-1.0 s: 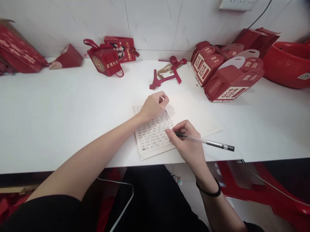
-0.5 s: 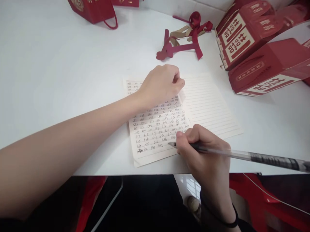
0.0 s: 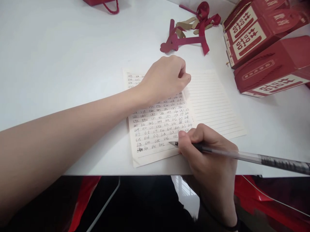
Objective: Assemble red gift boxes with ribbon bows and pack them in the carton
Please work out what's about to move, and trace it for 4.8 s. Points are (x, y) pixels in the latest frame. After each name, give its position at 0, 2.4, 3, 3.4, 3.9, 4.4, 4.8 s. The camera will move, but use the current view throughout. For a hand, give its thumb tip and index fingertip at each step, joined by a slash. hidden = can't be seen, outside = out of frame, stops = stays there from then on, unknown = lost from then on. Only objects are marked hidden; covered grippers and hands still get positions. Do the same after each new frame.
clear pen with black grip: (240, 155) hidden (205, 143) (224, 158) (229, 112) (238, 125) (243, 166)
red gift box with ribbon bow and cord handle: (101, 3) outside outside (144, 130) (139, 148) (139, 175) hidden
left hand: (181, 76)/(178, 86) outside unknown

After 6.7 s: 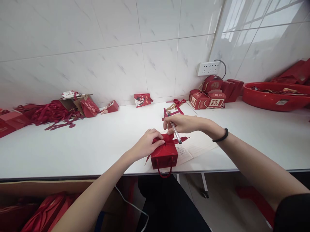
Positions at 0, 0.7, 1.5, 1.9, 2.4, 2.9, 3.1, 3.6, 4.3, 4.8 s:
clear pen with black grip: (174, 129) (183, 141) (181, 141) (186, 147) (153, 165) (180, 175) (188, 147) (192, 164) (179, 143) (186, 140)
left hand: (164, 140)/(163, 143) (155, 138)/(148, 147) (151, 137)/(147, 146) (150, 134)/(149, 136) (161, 143)/(160, 144) (160, 142)/(160, 143) (163, 141)/(160, 144) (162, 141)/(160, 142) (154, 136)/(148, 145) (154, 137)/(148, 147)
right hand: (169, 132)/(167, 131) (169, 134)/(172, 136) (169, 133)/(173, 135) (171, 140)/(175, 136) (152, 157)/(146, 161) (168, 158)/(169, 160) (178, 138)/(182, 140) (178, 150)/(182, 149) (167, 139)/(173, 137) (170, 137)/(179, 138)

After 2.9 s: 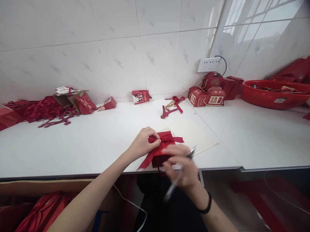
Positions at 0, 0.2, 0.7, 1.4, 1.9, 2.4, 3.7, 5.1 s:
clear pen with black grip: (179, 175) (187, 146) (192, 163) (178, 142) (185, 139) (164, 162) (163, 166) (163, 165)
left hand: (159, 141)/(159, 142) (162, 140)/(159, 142) (161, 140)/(159, 141) (153, 134)/(147, 144) (152, 135)/(147, 145) (152, 141)/(150, 142) (156, 136)/(150, 141) (157, 141)/(152, 142)
right hand: (167, 157)/(169, 159) (177, 136)/(181, 139) (177, 149)/(182, 148) (166, 138)/(172, 136) (169, 136)/(179, 136) (151, 158)/(151, 150) (156, 156)/(153, 158) (155, 155)/(154, 159)

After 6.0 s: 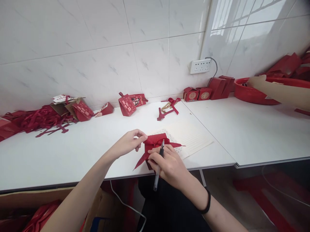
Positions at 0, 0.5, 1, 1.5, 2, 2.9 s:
clear pen with black grip: (159, 166) (160, 167) (165, 179) (178, 143) (182, 145) (210, 163)
left hand: (148, 137)/(146, 140) (148, 137)/(145, 142) (149, 139)/(143, 150) (147, 139)/(141, 149) (148, 142)/(142, 152) (149, 140)/(146, 148)
right hand: (152, 157)/(151, 162) (152, 157)/(151, 161) (156, 168)/(155, 172) (165, 135)/(167, 136) (169, 137)/(172, 139) (190, 155)/(193, 150)

